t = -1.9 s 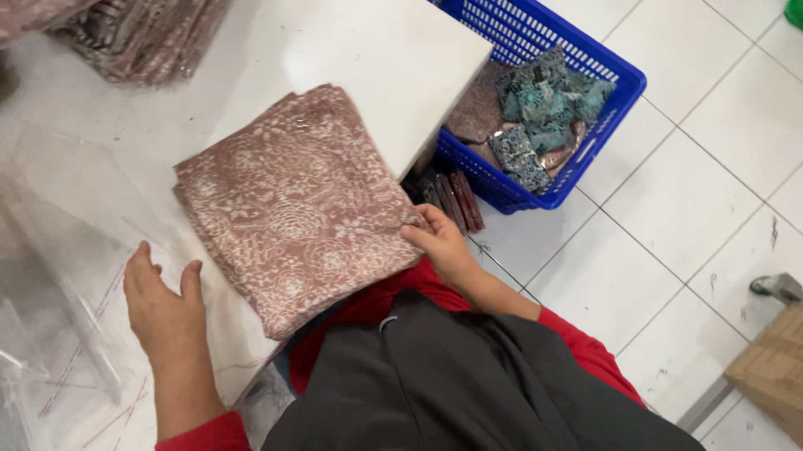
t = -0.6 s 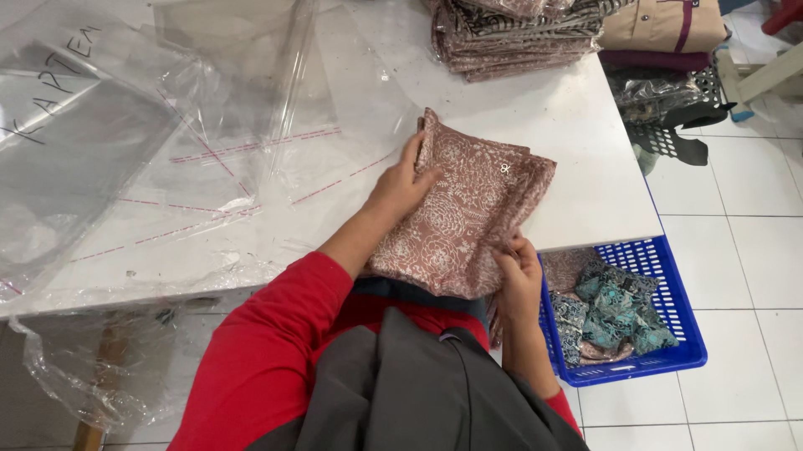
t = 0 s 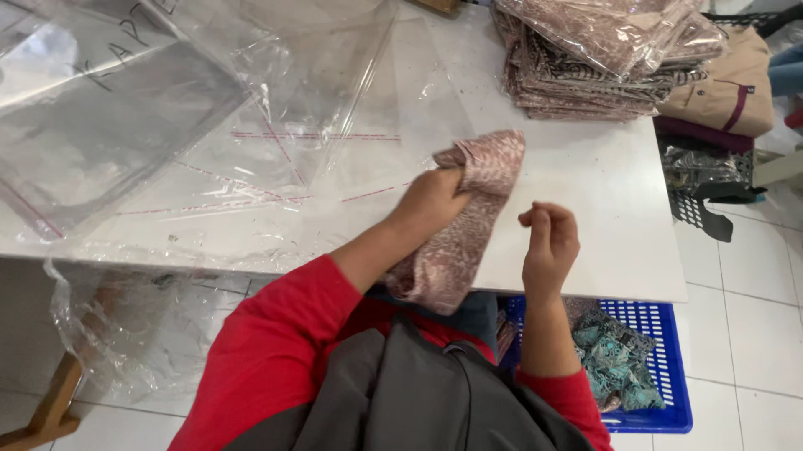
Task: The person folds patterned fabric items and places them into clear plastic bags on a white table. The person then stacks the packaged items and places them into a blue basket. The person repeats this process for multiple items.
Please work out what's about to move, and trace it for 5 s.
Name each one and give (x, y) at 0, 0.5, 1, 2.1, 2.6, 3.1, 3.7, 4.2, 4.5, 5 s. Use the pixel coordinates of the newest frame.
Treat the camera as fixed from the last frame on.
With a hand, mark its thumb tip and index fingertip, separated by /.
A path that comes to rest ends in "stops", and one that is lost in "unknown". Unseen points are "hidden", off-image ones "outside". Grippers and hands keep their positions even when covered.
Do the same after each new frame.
pink floral folded fabric: (462, 219) (374, 221) (389, 250) (433, 252) (451, 223) (445, 205) (446, 210) (433, 202) (448, 201) (492, 216)
clear plastic bag: (404, 115) (422, 118) (430, 125) (469, 160) (516, 155) (536, 164) (536, 158) (503, 162) (518, 173) (577, 193)
left hand: (469, 196)/(464, 188) (368, 245)/(372, 242) (407, 270)/(407, 269) (453, 269)/(455, 266) (452, 216)/(470, 203) (466, 183)/(474, 173) (482, 185)/(487, 172) (496, 193)/(499, 182) (519, 213)/(524, 208) (549, 256)/(568, 245)
right hand: (539, 211)/(536, 205) (479, 160)/(483, 156) (457, 182)/(461, 177) (536, 146)/(541, 141) (574, 193)/(577, 172) (531, 188)/(533, 163) (513, 180)/(525, 152) (507, 191)/(520, 171) (511, 207)/(515, 193) (523, 235)/(522, 220)

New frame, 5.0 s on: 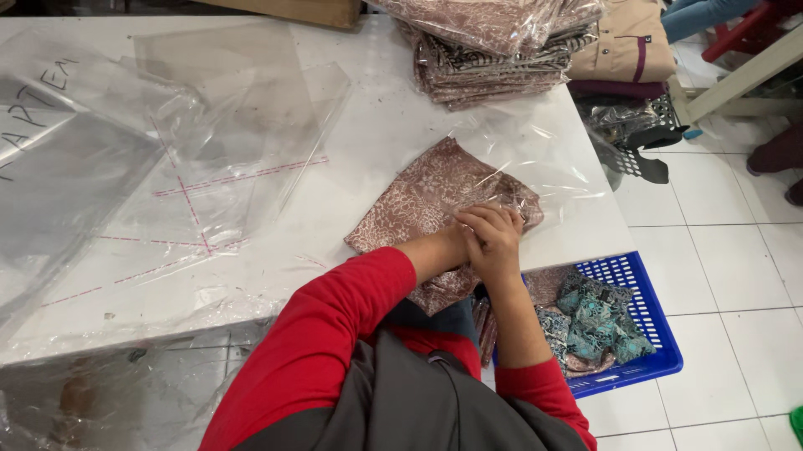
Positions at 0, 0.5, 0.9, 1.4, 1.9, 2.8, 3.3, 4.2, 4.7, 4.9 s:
pink floral folded fabric: (442, 215) (448, 239) (447, 241) (431, 237) (447, 218) (463, 231) (459, 221) (464, 232) (476, 238) (511, 283)
clear plastic bag: (502, 178) (504, 190) (513, 193) (520, 207) (532, 195) (514, 177) (508, 181) (509, 189) (522, 193) (558, 239)
left hand: (503, 239)/(517, 225) (475, 236)/(476, 211) (504, 247)/(519, 224) (488, 223)/(507, 197) (503, 234)/(529, 208) (481, 197)/(481, 165) (458, 202)/(462, 175) (435, 181)/(431, 174) (443, 184)/(439, 179) (478, 221)/(477, 218)
right hand: (467, 229)/(461, 215) (506, 246)/(506, 232) (498, 257)/(500, 241) (481, 256)/(481, 243) (464, 250)/(463, 233) (498, 260)/(502, 248) (504, 269)/(520, 261) (527, 266)/(525, 267) (542, 275)/(545, 274) (579, 326)/(581, 325)

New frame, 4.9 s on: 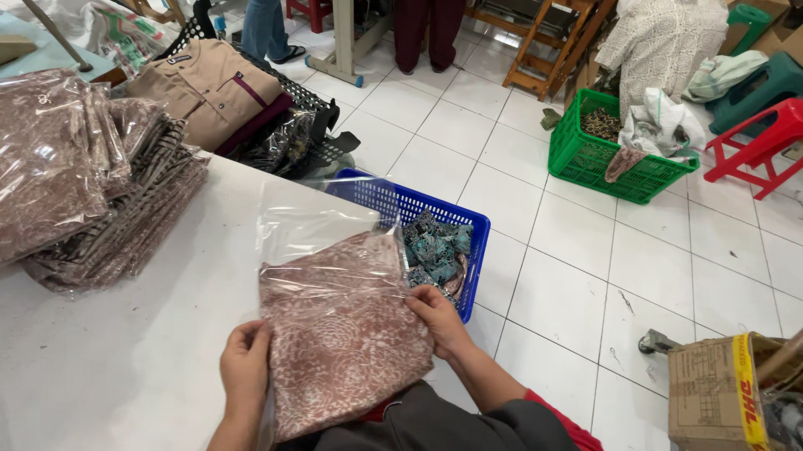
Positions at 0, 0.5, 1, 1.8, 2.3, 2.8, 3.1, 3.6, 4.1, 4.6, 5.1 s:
pink floral folded fabric: (343, 332) (432, 356) (432, 386) (424, 400) (424, 382) (392, 343) (294, 279) (217, 298) (172, 270) (125, 317) (135, 410)
clear plastic bag: (333, 269) (436, 323) (431, 372) (425, 392) (425, 379) (406, 332) (252, 307) (186, 330) (165, 291) (125, 317) (140, 418)
left hand: (267, 327)/(267, 323) (373, 341)/(373, 340) (367, 355)/(364, 354) (367, 364)/(363, 363) (365, 357)/(362, 358) (327, 361)/(332, 357) outside outside outside outside outside
right hand: (409, 300)/(410, 297) (491, 363)/(490, 366) (489, 387)/(479, 394) (485, 398)/(473, 402) (492, 385)/(482, 387) (486, 259)/(491, 255) (335, 169)/(338, 158) (252, 234)/(275, 240) (166, 219)/(170, 204) (59, 250)/(47, 221) (220, 438)/(183, 421)

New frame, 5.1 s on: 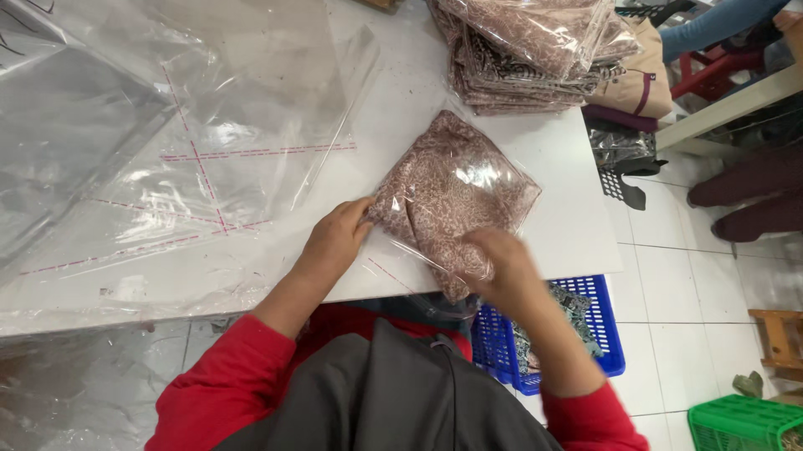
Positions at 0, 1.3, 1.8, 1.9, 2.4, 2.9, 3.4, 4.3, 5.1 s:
pink floral folded fabric: (454, 200) (419, 216) (420, 207) (420, 206) (441, 209) (443, 206) (450, 207) (477, 245) (496, 244)
clear plastic bag: (449, 207) (416, 222) (421, 217) (420, 215) (440, 221) (442, 218) (449, 216) (472, 250) (491, 250)
left hand: (374, 223)/(372, 197) (372, 283)/(378, 271) (462, 228)/(474, 209) (464, 227)/(474, 210) (480, 219)/(492, 209) (505, 191)/(493, 197) (516, 182)/(521, 173) (530, 295)/(550, 263) (431, 305)/(455, 267)
right hand: (457, 274)/(462, 240) (451, 276)/(453, 265) (426, 286)/(424, 274) (427, 290)/(425, 278) (443, 306)/(463, 285) (531, 255)/(527, 238) (470, 276)/(452, 283) (532, 244)/(545, 226) (520, 227)/(539, 206)

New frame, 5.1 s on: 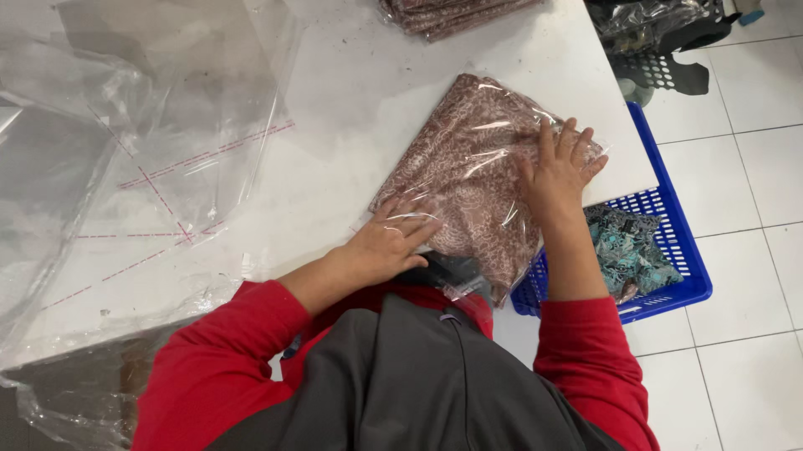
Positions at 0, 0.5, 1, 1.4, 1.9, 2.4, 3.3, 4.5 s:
pink floral folded fabric: (483, 182) (485, 169) (486, 169) (477, 94) (475, 145) (515, 153) (467, 124) (466, 123)
clear plastic bag: (479, 190) (483, 176) (479, 170) (472, 109) (471, 152) (509, 164) (467, 129) (466, 123)
left hand: (423, 264)/(438, 220) (403, 189)/(389, 152) (407, 184)/(401, 146) (381, 161)/(357, 118) (379, 189)/(377, 167) (443, 271)/(456, 236) (407, 225)/(413, 208) (367, 237)/(385, 194)
right hand: (511, 155)/(534, 122) (505, 145)/(525, 123) (478, 85)/(481, 96) (600, 121)/(598, 119) (525, 226)/(574, 198) (485, 70)/outside (432, 211)/(440, 164) (441, 233)/(440, 175)

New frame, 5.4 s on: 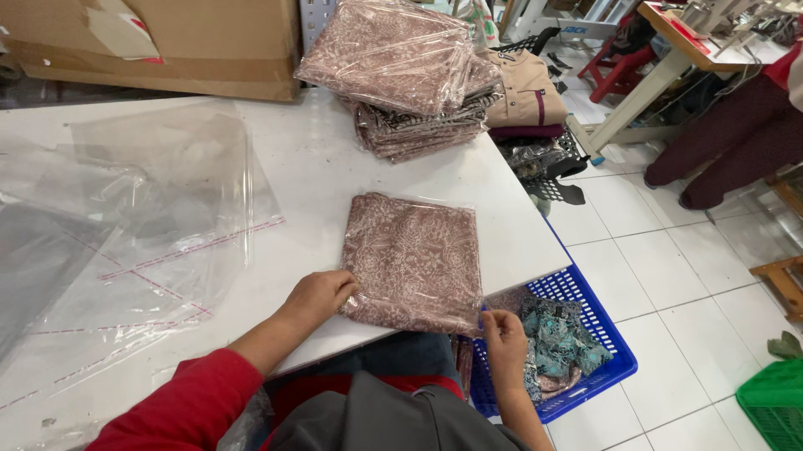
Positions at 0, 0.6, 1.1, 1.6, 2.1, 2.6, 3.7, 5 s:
pink floral folded fabric: (413, 263) (563, 94) (379, 55) (439, 93) stops
clear plastic bag: (413, 263) (563, 94) (379, 55) (439, 93) stops
pink floral folded fabric: (507, 302) (507, 302) (507, 302) (507, 302) (507, 302) (507, 302) (516, 300) (536, 191)
left hand: (355, 292)/(351, 288) (343, 279)/(340, 272) (333, 281)/(334, 278) (425, 286)/(434, 269) (518, 316)/(533, 288) (488, 340)/(512, 315) (497, 354)/(512, 325) (480, 149)/(499, 143)
right hand: (484, 318)/(491, 316) (617, 85)/(601, 71) (394, 72)/(402, 55) (639, 366)/(637, 363) (542, 342)/(535, 343) (528, 316)/(509, 319) (530, 306)/(522, 307) (609, 175)/(596, 163)

